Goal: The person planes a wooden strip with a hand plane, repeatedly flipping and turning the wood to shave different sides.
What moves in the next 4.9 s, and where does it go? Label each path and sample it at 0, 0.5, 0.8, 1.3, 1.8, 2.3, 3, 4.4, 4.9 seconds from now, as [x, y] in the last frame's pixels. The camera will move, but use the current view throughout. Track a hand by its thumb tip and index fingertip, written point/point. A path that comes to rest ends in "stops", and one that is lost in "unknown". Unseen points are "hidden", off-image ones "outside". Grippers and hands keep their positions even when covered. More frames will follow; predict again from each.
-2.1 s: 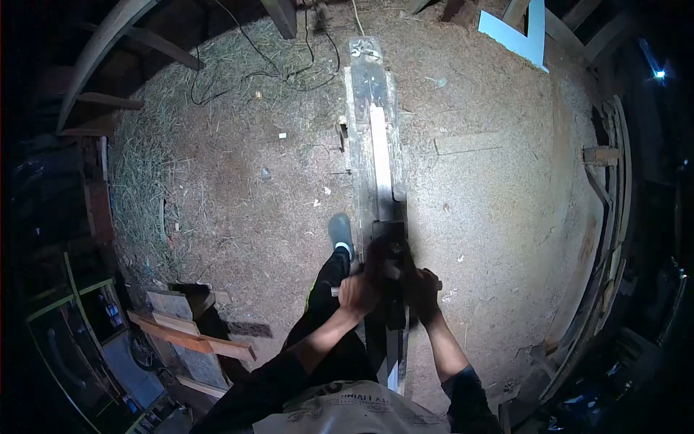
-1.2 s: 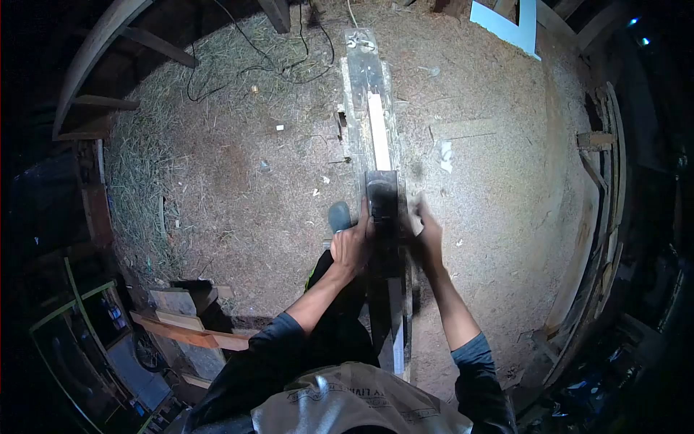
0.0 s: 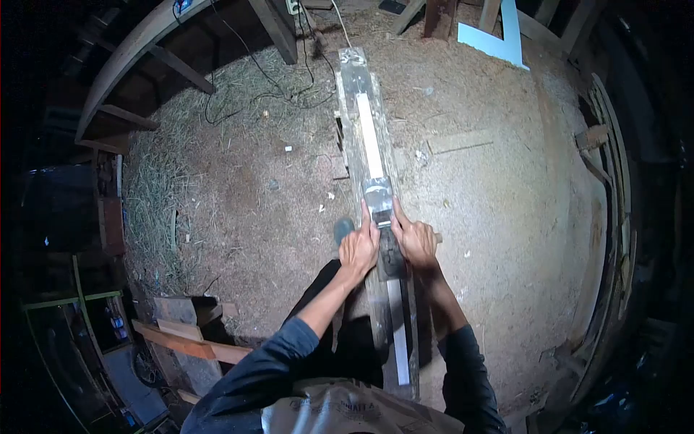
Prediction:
wooden hand plane with crossbar handle: [384, 226] [365, 83] [363, 77] [381, 180] [399, 331] [397, 293] [358, 94] [368, 261] [369, 373]
left hand: [374, 225]/[359, 200] [353, 84]/[346, 73] [353, 73]/[345, 64] [366, 168]/[354, 150] [389, 325]/[378, 304] [386, 283]/[377, 261] [350, 90]/[345, 84] [362, 252]/[356, 223] [364, 344]/[368, 322]
right hand: [393, 222]/[397, 197] [369, 82]/[371, 73] [369, 69]/[372, 61] [384, 163]/[387, 144] [405, 321]/[412, 302] [404, 279]/[409, 258] [365, 87]/[367, 77] [379, 245]/[384, 234] [373, 353]/[386, 337]

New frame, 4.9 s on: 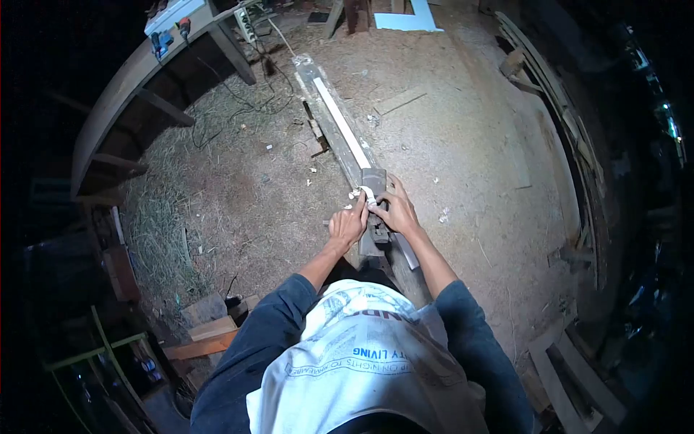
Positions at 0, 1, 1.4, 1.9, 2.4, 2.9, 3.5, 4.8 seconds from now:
wooden hand plane with crossbar handle: [374, 214] [369, 234] [421, 276] [431, 294] [432, 294] [428, 286] [427, 280] [427, 280]
long pale wooden strip: [361, 158] [361, 158] [361, 158] [339, 178] [334, 179] [343, 181] [353, 171] [349, 188]
left hand: [366, 210]/[363, 192] [365, 232]/[372, 208] [400, 238]/[396, 227] [400, 214]/[387, 192] [398, 215]/[388, 195] [398, 214]/[388, 194] [371, 165]/[343, 151] [354, 151]/[351, 127]
right hand: [373, 207]/[377, 195] [376, 228]/[383, 228] [431, 275]/[432, 276] [436, 292]/[438, 290] [436, 293]/[440, 289] [433, 260]/[441, 252] [395, 239]/[396, 216] [377, 205]/[388, 201]

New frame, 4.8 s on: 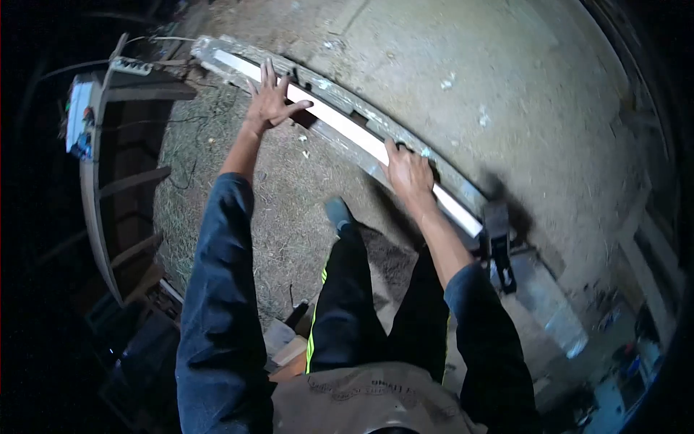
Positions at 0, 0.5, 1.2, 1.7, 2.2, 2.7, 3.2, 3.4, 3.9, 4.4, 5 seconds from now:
long pale wooden strip: [355, 133] [360, 140] [362, 150] [345, 162] [342, 139] [345, 147] [359, 160] [359, 156] [370, 157] [365, 116] [355, 119]
left hand: [310, 105]/[288, 76] [306, 113]/[307, 94] [299, 126]/[323, 103] [280, 148]/[303, 123] [278, 146]/[294, 115] [291, 186]/[286, 143] [319, 204]/[301, 192] [321, 201]/[303, 192] [343, 224]/[329, 212] [336, 173]/[325, 148] [306, 84]/[316, 68]
right hand: [382, 163]/[395, 150] [405, 186]/[415, 163] [407, 205]/[414, 174] [404, 220]/[414, 180] [403, 183]/[419, 135] [418, 152]/[417, 110] [352, 133]/[401, 114] [359, 128]/[408, 110] [365, 134]/[410, 102] [355, 120]/[359, 85] [342, 126]/[350, 96]

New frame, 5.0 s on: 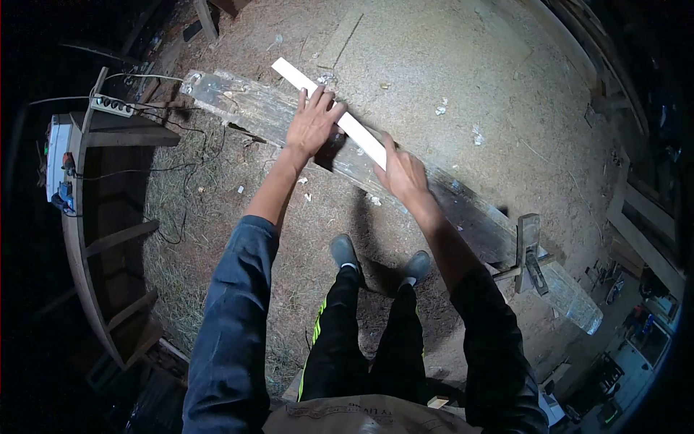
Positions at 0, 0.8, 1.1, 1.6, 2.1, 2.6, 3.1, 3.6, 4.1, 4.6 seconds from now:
long pale wooden strip: [382, 157] [369, 158] [365, 164] [365, 164] [359, 159] [367, 167] [367, 168] [367, 164] [362, 162] [368, 163]
left hand: [332, 123]/[341, 105] [289, 115]/[295, 105] [284, 123]/[289, 113] [282, 122]/[286, 111] [275, 125]/[279, 109] [306, 143]/[292, 103] [291, 134]/[289, 110] [304, 136]/[292, 113] [301, 134]/[292, 111] [315, 154]/[304, 122]
right hand: [378, 167]/[383, 135] [391, 194]/[401, 174] [387, 195]/[400, 176] [408, 201]/[419, 180] [392, 199]/[408, 185] [389, 190]/[404, 178] [402, 187]/[404, 179] [401, 186]/[407, 174] [391, 178]/[379, 141] [407, 190]/[390, 156]

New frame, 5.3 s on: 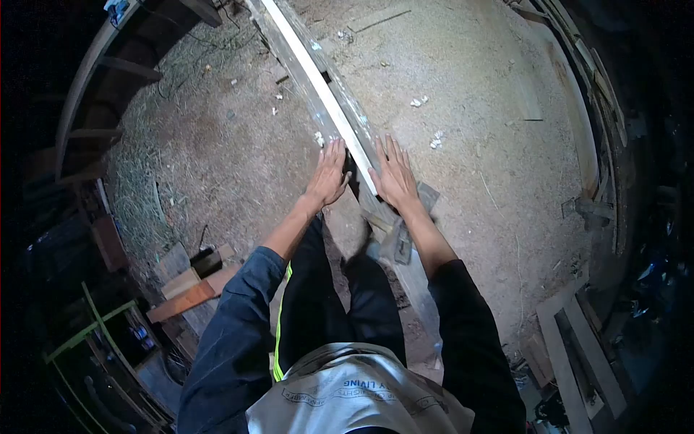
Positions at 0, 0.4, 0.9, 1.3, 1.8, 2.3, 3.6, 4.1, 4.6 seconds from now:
wooden hand plane with crossbar handle: [407, 227] [407, 228] [406, 229] [406, 228] [383, 195] [363, 162] [328, 97] stops
left hand: [349, 172]/[343, 139] [377, 219]/[369, 192] [396, 238]/[387, 224] [400, 226]/[390, 202] [372, 190]/[355, 172] [350, 160]/[333, 146] [313, 89]/[299, 77] stops
right hand: [373, 170]/[381, 138] [407, 212]/[416, 185] [414, 231]/[426, 214] [411, 226]/[420, 200] [387, 183]/[386, 157] [365, 152]/[364, 128] [327, 81]/[327, 64] stops

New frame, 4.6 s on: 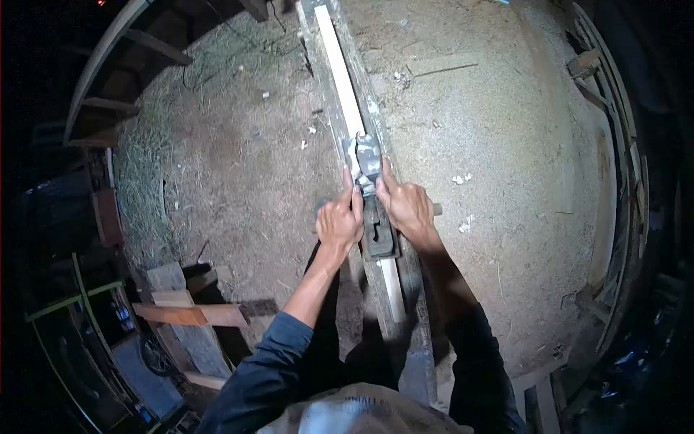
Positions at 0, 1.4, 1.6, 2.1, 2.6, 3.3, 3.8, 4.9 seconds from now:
wooden hand plane with crossbar handle: [372, 199] [334, 53] [332, 42] [328, 25] [326, 25] [326, 24] [327, 27] [326, 19]
left hand: [358, 186]/[344, 164] [323, 49]/[313, 38] [319, 38]/[310, 30] [314, 13]/[309, 7] [314, 15]/[306, 9] [315, 16]/[305, 9] [316, 24]/[305, 17] [314, 12]/[305, 10]
right hand: [378, 184]/[384, 157] [334, 35]/[341, 28] [333, 29]/[336, 18] [329, 10]/[334, 2] [330, 10]/[336, 2] [329, 10]/[335, 2] [333, 16]/[338, 5] [329, 8]/[338, 2]

